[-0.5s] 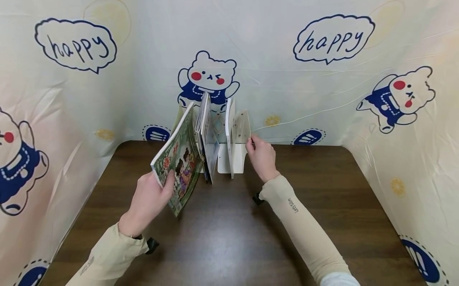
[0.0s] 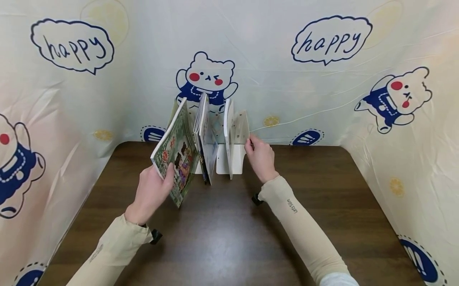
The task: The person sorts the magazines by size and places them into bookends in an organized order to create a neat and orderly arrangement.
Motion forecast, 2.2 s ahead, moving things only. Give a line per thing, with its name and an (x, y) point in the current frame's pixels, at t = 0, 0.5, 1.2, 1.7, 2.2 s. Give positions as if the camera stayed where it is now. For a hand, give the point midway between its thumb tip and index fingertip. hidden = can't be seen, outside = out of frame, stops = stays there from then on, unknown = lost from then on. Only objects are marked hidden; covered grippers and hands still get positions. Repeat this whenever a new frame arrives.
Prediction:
green illustrated magazine: (176, 153) (177, 144) (178, 137) (179, 136) hidden
left hand: (165, 161) (163, 149) (166, 140) (164, 139) unknown

